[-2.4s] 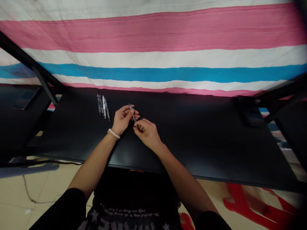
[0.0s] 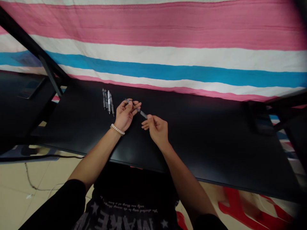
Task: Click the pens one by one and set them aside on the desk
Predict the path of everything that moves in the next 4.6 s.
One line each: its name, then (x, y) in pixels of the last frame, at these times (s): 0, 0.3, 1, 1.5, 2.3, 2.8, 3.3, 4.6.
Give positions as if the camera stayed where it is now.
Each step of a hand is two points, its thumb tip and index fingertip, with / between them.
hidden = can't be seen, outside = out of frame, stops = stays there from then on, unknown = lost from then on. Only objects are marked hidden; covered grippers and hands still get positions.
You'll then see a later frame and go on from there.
gray click pen: (139, 111) (138, 110) (127, 118) (135, 114) hidden hidden hidden hidden
white click pen: (109, 102) (109, 102) (109, 102) (109, 102) (110, 96) (135, 97) (146, 113) (153, 111)
left hand: (133, 100)/(131, 100) (133, 100)/(131, 101) (121, 99)/(126, 102) (129, 97)/(134, 100) (119, 105)/(106, 94) (142, 106)/(140, 99) (155, 115)/(153, 109) (150, 107)/(148, 106)
right hand: (146, 115)/(144, 119) (145, 116)/(143, 117) (141, 119)/(140, 124) (135, 122)/(139, 112) (129, 119)/(130, 117) (138, 126)/(144, 112) (138, 126)/(145, 109) (145, 117)/(144, 112)

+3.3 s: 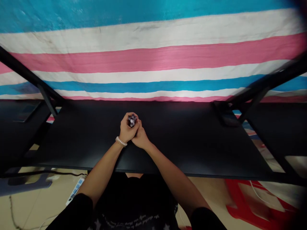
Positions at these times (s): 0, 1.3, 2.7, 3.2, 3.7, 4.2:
white click pen: (132, 121) (138, 119) (133, 126) stops
left hand: (139, 122)/(136, 116) (135, 115)/(134, 115) (131, 117)/(132, 117) (134, 121)/(130, 111) (129, 119)/(131, 114) (130, 121)/(129, 118)
right hand: (127, 133)/(131, 118) (132, 124)/(131, 121) (134, 124)/(136, 129) (135, 124)/(136, 124) (136, 126)/(138, 123) (138, 131)/(137, 126)

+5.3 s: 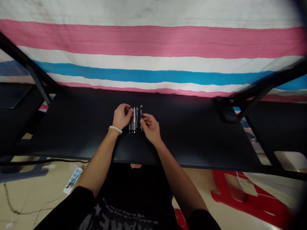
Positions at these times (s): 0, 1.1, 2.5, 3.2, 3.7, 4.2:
gray click pen: (132, 121) (134, 107) (135, 108) (126, 111) (106, 111) hidden
left hand: (133, 109)/(131, 107) (128, 101)/(126, 103) (129, 102)/(126, 103) (117, 96)/(121, 98) (91, 98)/(99, 100) (109, 110)/(97, 97)
right hand: (141, 120)/(142, 115) (140, 111)/(141, 110) (141, 111)/(140, 111) (141, 113)/(139, 116) (141, 113)/(140, 119) (139, 122)/(136, 122)

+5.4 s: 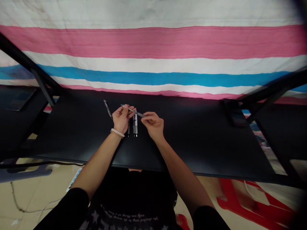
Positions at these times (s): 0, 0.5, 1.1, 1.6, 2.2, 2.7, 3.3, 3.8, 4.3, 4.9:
white click pen: (136, 123) (136, 123) (136, 123) (136, 123) (136, 123) (136, 123) (143, 119) (137, 114) (131, 114) (132, 114)
gray click pen: (135, 112) (135, 111) (136, 112) (136, 113) (108, 116) (99, 113) (104, 111) stops
left hand: (129, 103)/(129, 106) (125, 102)/(127, 105) (129, 103)/(130, 106) (129, 104)/(131, 106) (90, 103)/(99, 106) (79, 101)/(89, 104) (101, 105)/(99, 104) (134, 108)/(132, 107) (127, 107)/(127, 110) (126, 107)/(126, 109)
right hand: (141, 117)/(141, 117) (143, 116)/(143, 115) (141, 116)/(142, 114) (146, 113)/(142, 124) (142, 118)/(141, 120) (139, 120)/(139, 121) (139, 130)/(139, 131) (139, 124)/(141, 121) (138, 119)/(136, 120) (138, 121)/(140, 119)

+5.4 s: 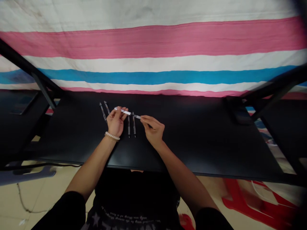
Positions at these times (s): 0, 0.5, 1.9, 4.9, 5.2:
white click pen: (129, 114) (132, 114) (131, 116) (101, 110) (98, 107)
left hand: (120, 106)/(120, 109) (125, 108)/(125, 110) (126, 108)/(126, 110) (102, 112)/(103, 111) (104, 110)/(106, 109)

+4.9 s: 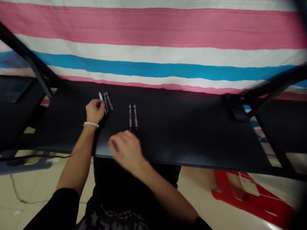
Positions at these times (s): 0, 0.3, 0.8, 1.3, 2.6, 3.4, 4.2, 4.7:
gray click pen: (135, 117) (134, 116) (136, 105) (133, 105) (134, 104) (133, 105) (138, 107) (135, 106)
left hand: (102, 103)/(104, 103) (105, 101)/(107, 100) (131, 97)/(127, 95) (130, 99)/(125, 96) (129, 99)/(126, 97) (128, 98)/(126, 97) (133, 101)/(130, 100) (131, 99)/(128, 100)

